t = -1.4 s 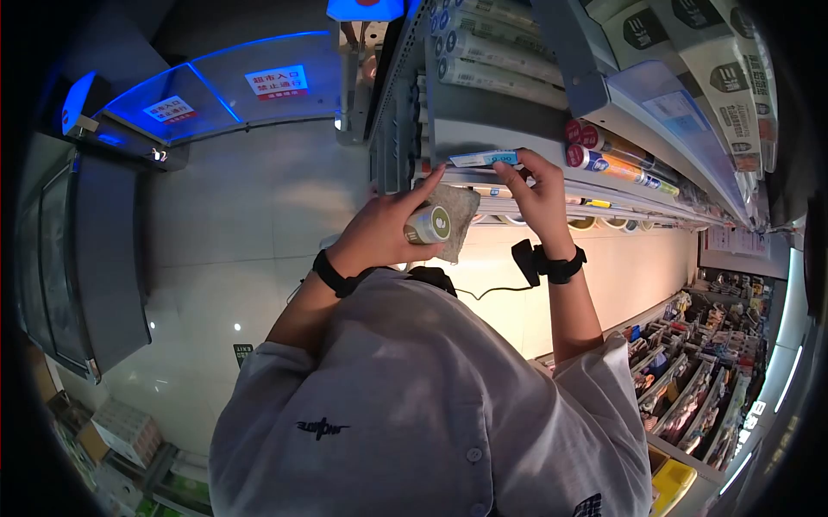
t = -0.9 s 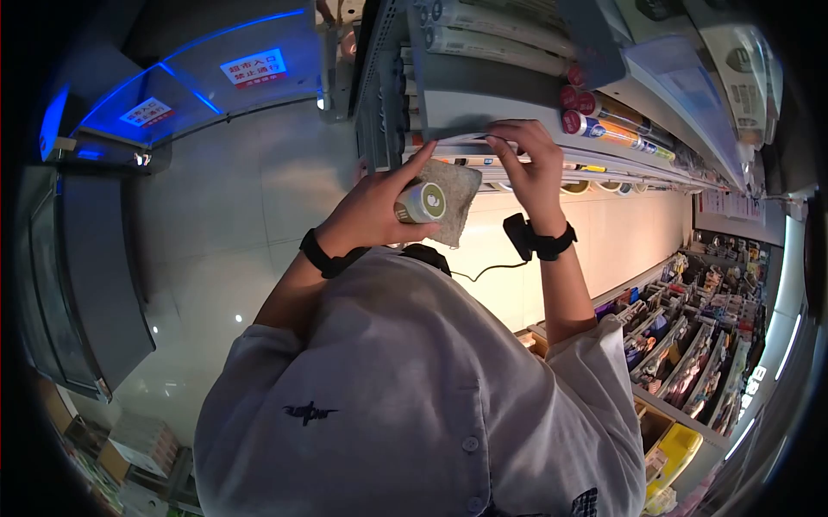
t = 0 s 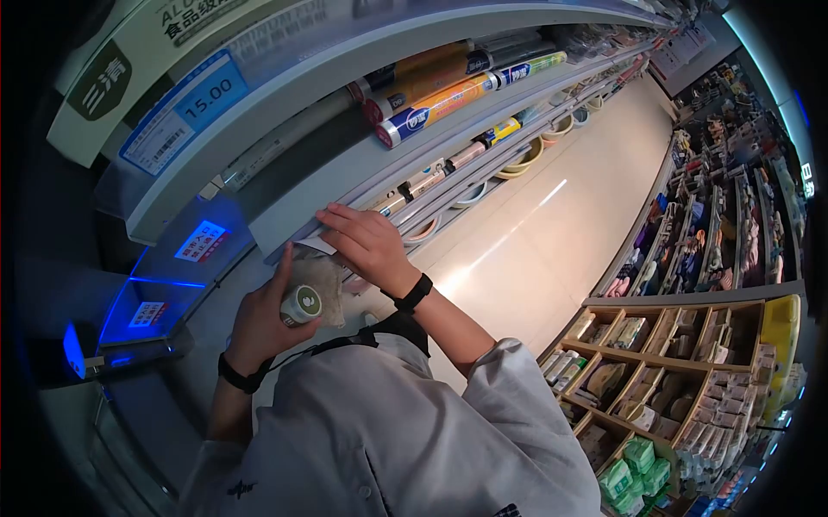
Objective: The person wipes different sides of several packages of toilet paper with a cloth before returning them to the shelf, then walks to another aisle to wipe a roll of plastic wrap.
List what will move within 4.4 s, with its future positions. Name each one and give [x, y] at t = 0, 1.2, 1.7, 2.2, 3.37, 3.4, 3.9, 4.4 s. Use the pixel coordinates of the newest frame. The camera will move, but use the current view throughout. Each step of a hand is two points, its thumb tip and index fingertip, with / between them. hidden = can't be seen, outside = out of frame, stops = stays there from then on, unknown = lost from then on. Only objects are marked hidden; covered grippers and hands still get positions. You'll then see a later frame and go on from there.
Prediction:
white plastic wrap roll: [301, 305] [286, 308] [268, 317] [266, 318] [276, 319] [277, 319] [275, 316] [249, 330]
gray cloth: [323, 280] [282, 274] [273, 289] [272, 292] [281, 291] [282, 291] [284, 294] [274, 302]
blue and white price tag: [317, 244] hidden [278, 253] [274, 255] [263, 263] [263, 264] [288, 251] [292, 247]
left hand: [311, 322]/[288, 242] [298, 320]/[279, 286] [288, 324]/[247, 269] [287, 331]/[247, 271] [297, 331]/[256, 274] [298, 331]/[256, 274] [298, 326]/[255, 272] [274, 335]/[244, 286]
right hand: [339, 249]/[330, 235] [307, 292]/[291, 285] [295, 245]/[285, 242] [292, 239]/[279, 239] [273, 251]/[264, 248] [271, 252]/[263, 249] [304, 235]/[286, 229] [302, 315]/[292, 272]

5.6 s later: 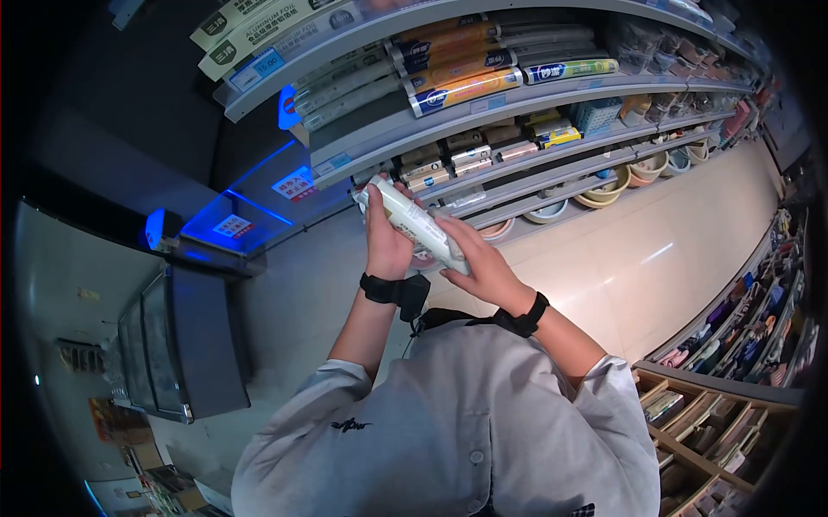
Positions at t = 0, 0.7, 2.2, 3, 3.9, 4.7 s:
white plastic wrap roll: [414, 224] [473, 207] [455, 219] [444, 242] [446, 231] [451, 234]
gray cloth: [448, 230] [557, 166] [516, 245] [481, 245] [473, 233] [507, 267]
left hand: [362, 187]/[383, 178] [436, 256]/[440, 220] [411, 197]/[413, 173] [400, 248]/[380, 208] [430, 218]/[436, 204] [413, 201]/[423, 201]
right hand: [448, 272]/[441, 222] [572, 177]/[574, 147] [515, 270]/[517, 221] [484, 273]/[483, 216] [470, 252]/[479, 214] [510, 242]/[484, 250]

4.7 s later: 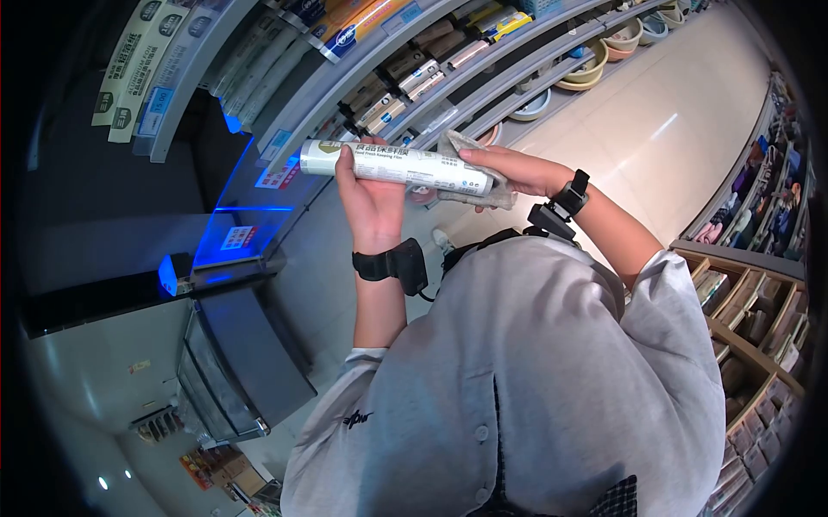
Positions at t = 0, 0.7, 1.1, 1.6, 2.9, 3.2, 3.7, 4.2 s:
white plastic wrap roll: [397, 165] [389, 170] [361, 176] [368, 186] [413, 177] [403, 186] [373, 197] [277, 154]
gray cloth: [474, 178] [453, 175] [396, 177] [430, 179] [495, 135] [484, 139] [436, 123] [344, 83]
left hand: [341, 149]/[354, 143] [354, 153]/[364, 145] [341, 180]/[347, 149] [294, 199]/[302, 177] [339, 205]/[340, 181] [332, 240]/[305, 227] [319, 230]/[305, 205] [259, 198]/[244, 186]
right hand: [463, 150]/[445, 168] [456, 192]/[449, 149] [413, 196]/[392, 145] [453, 200]/[420, 153] [491, 150]/[467, 132] [491, 135]/[468, 149] [442, 140]/[430, 131] [362, 96]/[333, 72]

